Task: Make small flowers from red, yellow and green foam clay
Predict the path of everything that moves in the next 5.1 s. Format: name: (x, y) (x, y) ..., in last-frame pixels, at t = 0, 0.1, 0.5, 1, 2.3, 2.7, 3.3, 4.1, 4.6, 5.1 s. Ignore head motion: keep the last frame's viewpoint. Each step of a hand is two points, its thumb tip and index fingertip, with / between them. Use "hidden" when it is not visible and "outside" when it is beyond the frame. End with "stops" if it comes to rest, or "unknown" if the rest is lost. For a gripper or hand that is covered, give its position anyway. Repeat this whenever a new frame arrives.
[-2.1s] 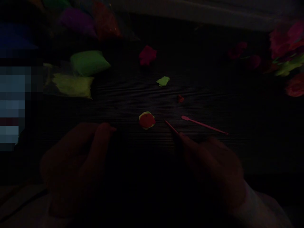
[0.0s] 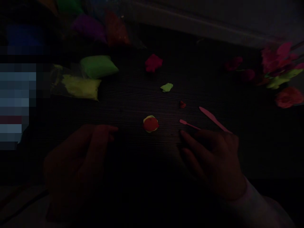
thin pink spoon-tipped sculpting tool: (197, 128) (197, 128) (197, 128) (197, 128) (197, 128) (197, 128) (197, 128) (191, 127) (172, 121) hidden
right hand: (185, 150)/(182, 135) (185, 150)/(182, 135) (184, 150)/(180, 135) (190, 152)/(186, 134) (188, 153)/(181, 136) (200, 149)/(190, 134) (185, 141)/(180, 137) (191, 135)/(191, 138) (162, 124)/(160, 125) (159, 125)/(156, 123)

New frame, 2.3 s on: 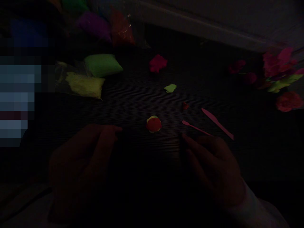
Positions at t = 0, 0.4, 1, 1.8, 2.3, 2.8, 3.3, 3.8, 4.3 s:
thin pink spoon-tipped sculpting tool: (202, 130) (202, 130) (202, 130) (193, 128) (174, 122) hidden hidden hidden hidden
left hand: (110, 128)/(118, 130) (110, 129)/(119, 131) (111, 132)/(120, 133) (111, 135)/(122, 137) (136, 150)/(143, 136) (146, 148)/(155, 130) stops
right hand: (189, 153)/(183, 137) (202, 150)/(193, 135) (187, 141)/(182, 138) (194, 136)/(194, 140) (166, 125)/(164, 125) (162, 126)/(159, 123) (161, 127)/(159, 125) (164, 127)/(159, 123) (164, 130)/(157, 123)

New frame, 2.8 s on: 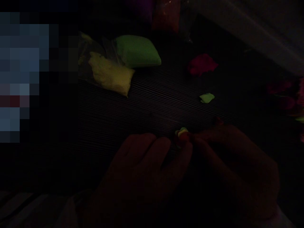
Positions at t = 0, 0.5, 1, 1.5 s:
right hand: (196, 142)/(193, 139) (194, 143)/(191, 139) (199, 144)/(194, 139) (198, 149)/(191, 139)

